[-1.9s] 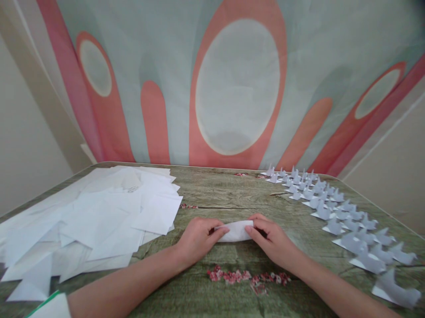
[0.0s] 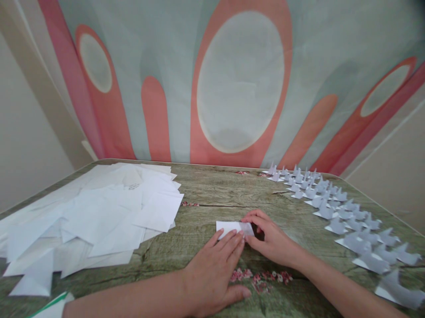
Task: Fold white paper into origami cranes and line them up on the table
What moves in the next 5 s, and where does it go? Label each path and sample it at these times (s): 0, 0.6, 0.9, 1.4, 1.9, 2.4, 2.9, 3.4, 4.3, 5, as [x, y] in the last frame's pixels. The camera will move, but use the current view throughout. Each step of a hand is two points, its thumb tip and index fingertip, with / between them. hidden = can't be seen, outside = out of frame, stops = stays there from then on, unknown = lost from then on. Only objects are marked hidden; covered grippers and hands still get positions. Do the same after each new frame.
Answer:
right hand: [249, 237]/[242, 226] [250, 243]/[245, 229] [249, 242]/[245, 230] [250, 240]/[243, 234] [255, 245]/[244, 235] [250, 239]/[247, 239] [249, 240]/[244, 239] [247, 248]/[236, 238] [265, 258]/[258, 254] [252, 251]/[243, 240]

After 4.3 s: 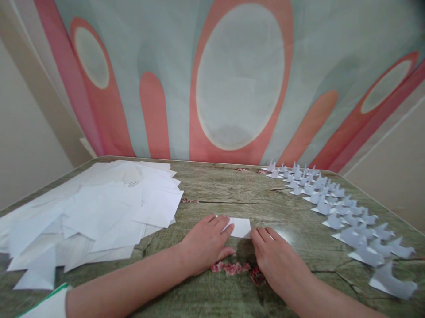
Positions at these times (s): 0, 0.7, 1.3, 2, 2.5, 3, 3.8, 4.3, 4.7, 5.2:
left hand: [234, 253]/[235, 228] [233, 257]/[237, 233] [220, 251]/[217, 230] [228, 237]/[227, 214] [229, 237]/[233, 217] [225, 229]/[232, 231] [223, 239]/[223, 240] [224, 239]/[223, 238] [226, 224]/[224, 229] [231, 232]/[234, 218]
right hand: [263, 252]/[257, 249] [250, 245]/[241, 235] [250, 245]/[243, 240] [242, 233]/[240, 211] [243, 235]/[239, 218] [251, 223]/[241, 233] [258, 224]/[243, 222] [255, 230]/[245, 229] [252, 223]/[256, 234] [249, 220]/[255, 229]

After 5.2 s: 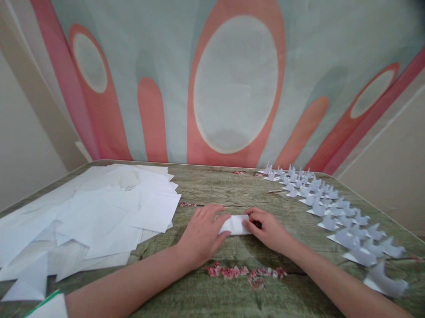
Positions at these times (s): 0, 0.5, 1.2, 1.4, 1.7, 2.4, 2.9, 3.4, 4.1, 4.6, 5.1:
left hand: [229, 235]/[232, 221] [246, 283]/[242, 235] [246, 280]/[242, 236] [245, 275]/[242, 237] [228, 245]/[235, 237] [225, 240]/[226, 234] [222, 239]/[229, 233] [217, 242]/[223, 234] [222, 242]/[227, 233] [226, 240]/[229, 229] [226, 239]/[229, 229]
right hand: [246, 223]/[252, 233] [245, 222]/[252, 231] [243, 224]/[241, 217] [243, 225]/[240, 220] [241, 226]/[236, 220] [241, 239]/[238, 223] [240, 239]/[237, 223] [240, 241]/[239, 226] [236, 238]/[235, 225] [238, 238]/[237, 225] [239, 239]/[240, 225]

